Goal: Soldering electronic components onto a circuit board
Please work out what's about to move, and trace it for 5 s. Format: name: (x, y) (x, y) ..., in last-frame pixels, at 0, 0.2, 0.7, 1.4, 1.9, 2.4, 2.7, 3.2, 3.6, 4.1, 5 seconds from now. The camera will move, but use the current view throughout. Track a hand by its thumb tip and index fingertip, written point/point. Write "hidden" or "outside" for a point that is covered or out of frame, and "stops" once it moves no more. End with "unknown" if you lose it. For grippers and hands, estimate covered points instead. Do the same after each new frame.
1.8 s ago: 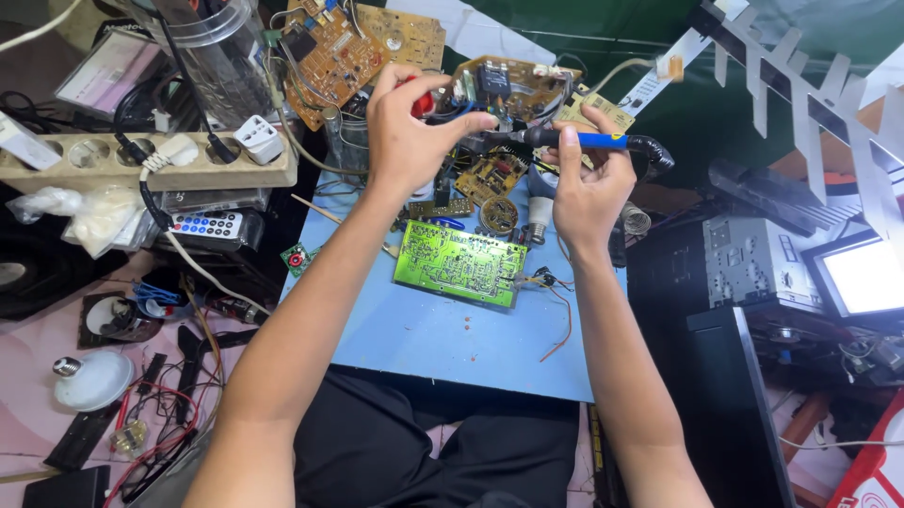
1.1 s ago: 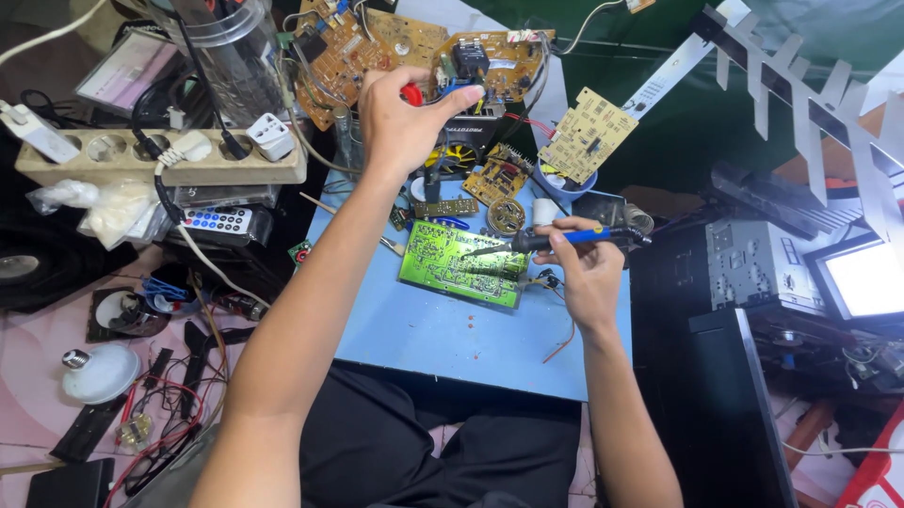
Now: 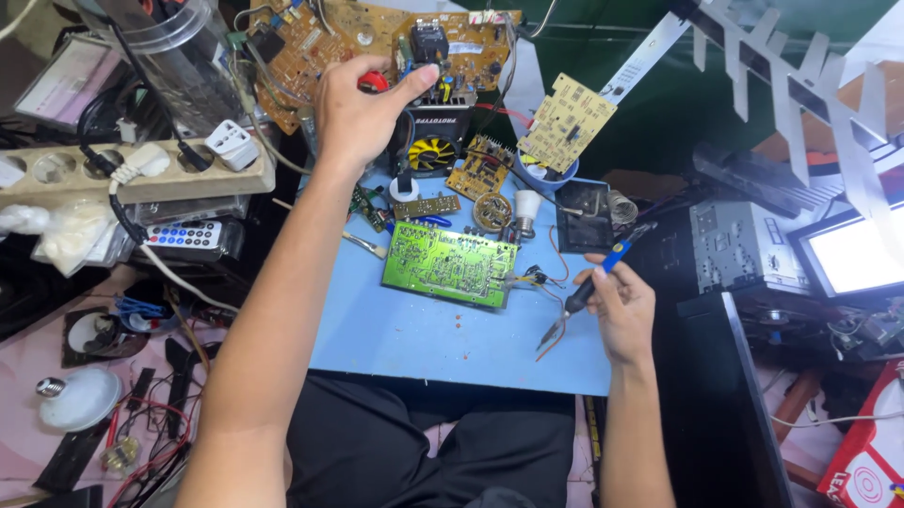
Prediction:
blue soldering iron: (593, 282) (579, 288) (558, 245) (562, 224) (621, 190) (673, 143) (655, 181) (624, 205) (609, 187) stops
red solder spool: (373, 83) (368, 84) (364, 102) (365, 99) (372, 101) (368, 102) (368, 101) (371, 98) (371, 100) (368, 97) (328, 153)
brown circuit board with black transformer: (452, 51) (448, 51) (440, 54) (443, 53) (451, 55) (445, 59) (445, 56) (445, 56) (445, 58) (432, 57) (427, 56)
black power supply with yellow fan: (432, 141) (430, 138) (429, 126) (428, 110) (437, 113) (429, 125) (426, 125) (425, 126) (424, 123) (415, 125) (416, 130)
left hand: (430, 70)/(388, 61) (428, 74)/(387, 62) (422, 86)/(387, 73) (419, 89)/(383, 69) (424, 87)/(382, 71) (422, 88)/(381, 73) (421, 87)/(388, 78) (423, 88)/(382, 77) (420, 88)/(377, 74) (416, 90)/(389, 73) (324, 164)/(310, 133)
right hand: (593, 270)/(583, 259) (583, 280)/(571, 265) (559, 258)/(553, 241) (578, 235)/(569, 222) (609, 218)/(608, 208) (656, 164)/(649, 161) (642, 188)/(635, 180) (613, 206)/(621, 193) (599, 246)/(616, 238) (455, 65)/(423, 23) (443, 35)/(410, 2)

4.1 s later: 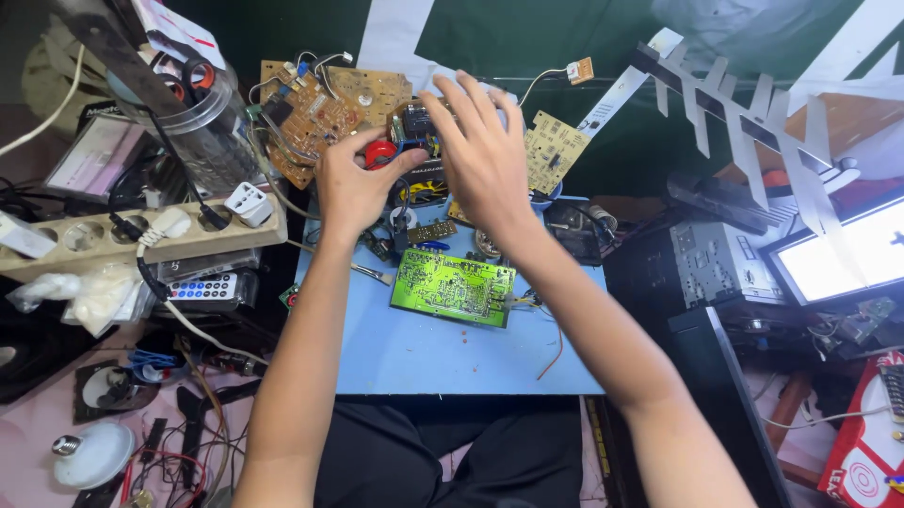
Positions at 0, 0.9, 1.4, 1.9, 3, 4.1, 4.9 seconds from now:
red solder spool: (379, 154) (344, 205) (350, 295) stops
brown circuit board with black transformer: (438, 121) (431, 117) (431, 116) (435, 117) (474, 102) (455, 75) (447, 70)
black power supply with yellow fan: (424, 178) (425, 182) (425, 182) (423, 180) (443, 167) (451, 156) (447, 153)
left hand: (426, 150)/(398, 134) (344, 218)/(331, 192) (352, 295)/(349, 279) (426, 207)/(376, 177) (393, 139)/(390, 139) (391, 123)/(378, 121) (386, 114)/(385, 117)
right hand: (459, 128)/(430, 97) (444, 99)/(415, 76) (436, 95)/(414, 81) (423, 107)/(418, 94) (473, 85)/(460, 69) (455, 57)/(436, 37) (461, 42)/(445, 22)

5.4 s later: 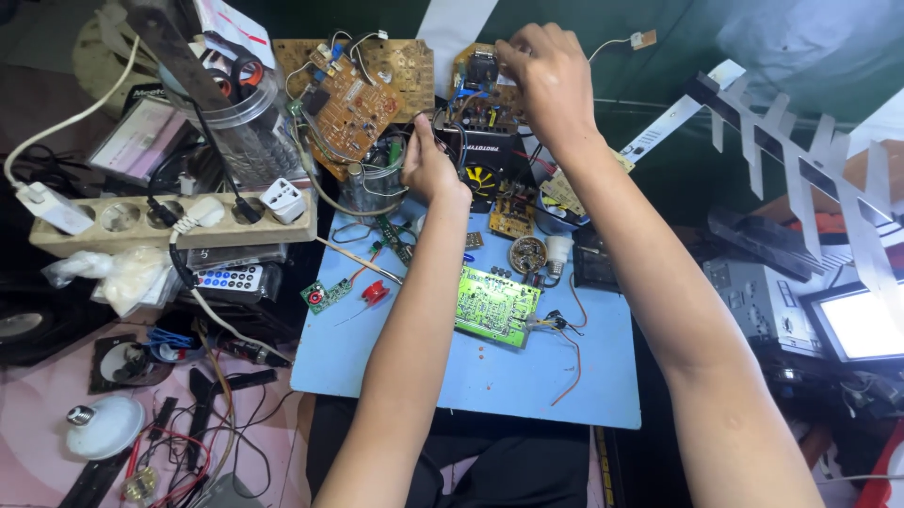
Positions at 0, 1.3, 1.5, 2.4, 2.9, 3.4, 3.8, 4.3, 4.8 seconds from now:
blue soldering iron: hidden hidden hidden (633, 254) (633, 254) (633, 254) (633, 254) (633, 254) (652, 265)
red solder spool: (374, 294) (374, 294) (374, 294) (374, 294) (377, 292) (404, 276) (421, 269) (409, 294) (370, 287)
brown circuit board with black transformer: (492, 79) (497, 85) (496, 87) (504, 92) stops
left hand: (422, 117)/(421, 123) (437, 140)/(429, 141) (437, 154)/(428, 147) (378, 318)/(372, 294) (380, 310)/(370, 281) (408, 284)/(397, 262) (423, 279)/(415, 257) (405, 296)/(404, 276) (368, 287)/(369, 269)
right hand: (508, 57)/(501, 45) (517, 84)/(507, 48) (527, 109)/(506, 59) (595, 364)/(597, 356) (569, 351)/(573, 340) (500, 328)/(510, 306) (435, 308)/(445, 282) (444, 355)/(441, 346) (633, 271)/(665, 257)

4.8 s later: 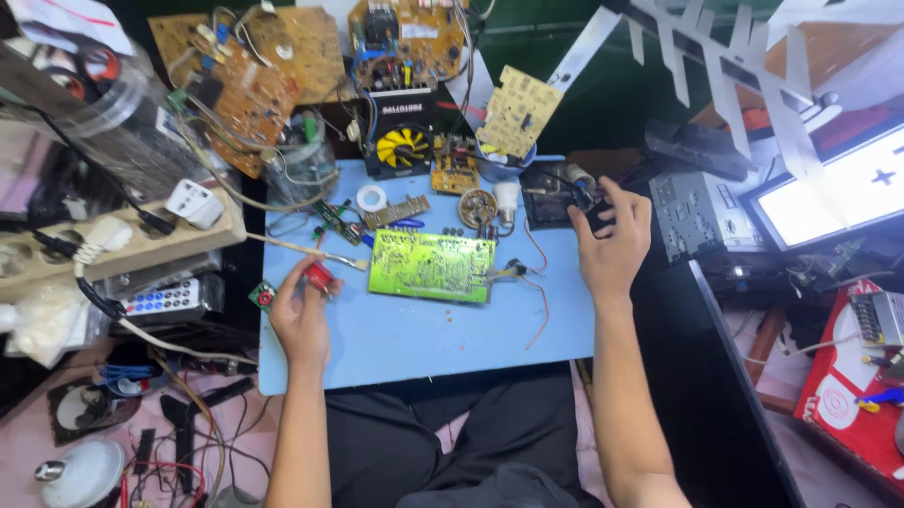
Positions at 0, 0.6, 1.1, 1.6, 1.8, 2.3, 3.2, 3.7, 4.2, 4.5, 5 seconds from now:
blue soldering iron: (593, 198) (585, 191) (585, 183) (602, 140) (603, 153) (630, 149) (495, 191) (498, 206) (539, 192) (531, 196) (531, 198)
red solder spool: (319, 277) (316, 274) (316, 277) (309, 276) (313, 274) (312, 272) (317, 249) (319, 238) (342, 221) stops
left hand: (314, 278)/(311, 259) (313, 277)/(310, 255) (312, 279)/(310, 256) (318, 281)/(306, 257) (323, 281)/(301, 255) (324, 279)/(309, 256) (329, 253)/(305, 237) (339, 244)/(310, 223) (357, 227)/(331, 208) stops
right hand: (576, 207)/(603, 187) (576, 191)/(582, 189) (576, 178)/(582, 179) (587, 133)/(595, 125) (592, 139)/(593, 140) (673, 127)/(670, 130) (496, 181)/(492, 180) (497, 203)/(501, 194) (528, 185)/(543, 181) (521, 188)/(531, 187) (518, 190)/(528, 189)

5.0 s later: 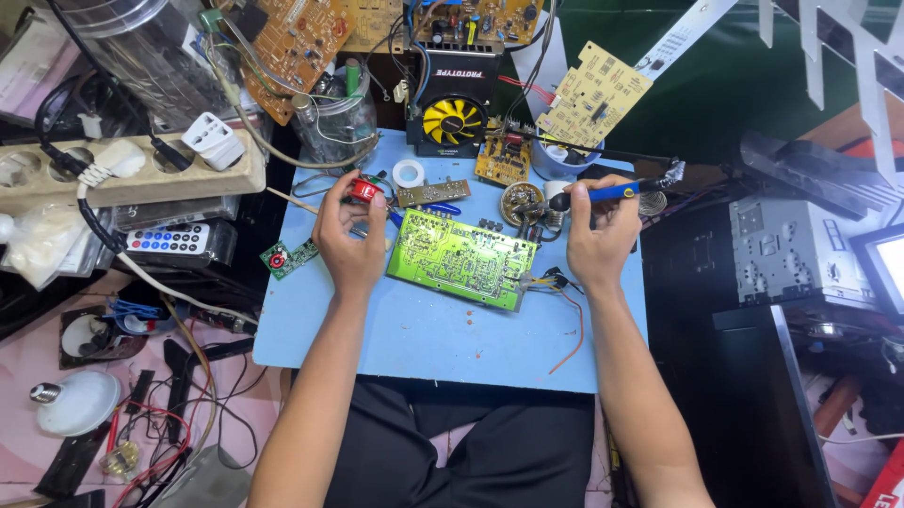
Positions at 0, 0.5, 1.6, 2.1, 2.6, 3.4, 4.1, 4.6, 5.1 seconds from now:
blue soldering iron: (593, 196) (603, 193) (549, 204) (567, 200) (563, 197) (536, 203) (544, 203) (538, 207) (534, 211)
red solder spool: (364, 190) (358, 192) (373, 193) (375, 194) (373, 194) (362, 198) (360, 199) (388, 210) (398, 215)
left hand: (378, 197)/(355, 173) (377, 197)/(351, 174) (388, 199)/(361, 179) (388, 199)/(369, 182) (387, 199)/(361, 183) (373, 203)/(356, 188) (369, 204)/(355, 181) (404, 221)/(382, 196) (413, 223)/(393, 198)
right hand: (581, 183)/(593, 184) (597, 180)/(611, 183) (540, 203)/(558, 186) (562, 194)/(575, 187) (556, 191)/(575, 189) (545, 199)/(552, 185) (537, 201)/(542, 186) (527, 206)/(535, 195) (522, 209)/(532, 201)

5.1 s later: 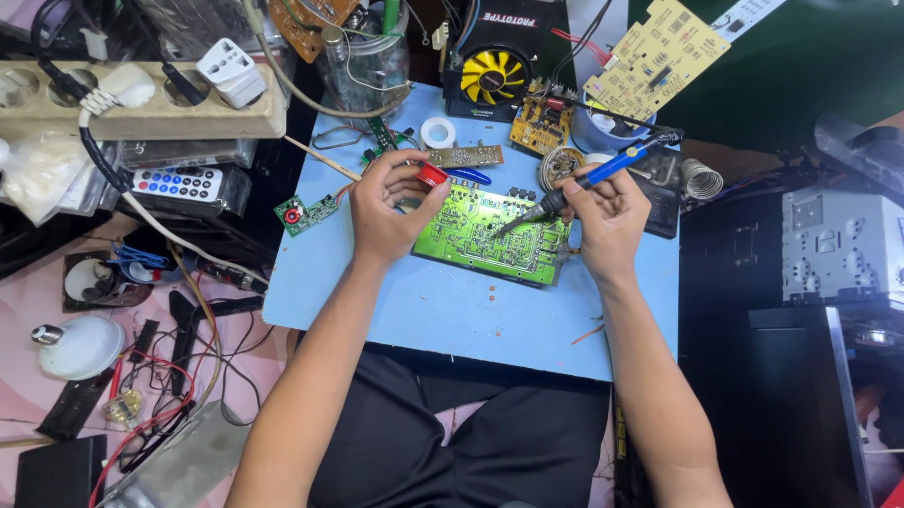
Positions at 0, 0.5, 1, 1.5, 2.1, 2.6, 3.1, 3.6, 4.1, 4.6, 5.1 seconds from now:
right hand: (567, 181)/(578, 174) (562, 186)/(578, 177) (563, 189)/(580, 182) (570, 186)/(588, 182) (571, 187)/(585, 182) (574, 185)/(589, 181) (571, 187)/(586, 181) (564, 191)/(579, 185) (570, 188)/(575, 192) stops

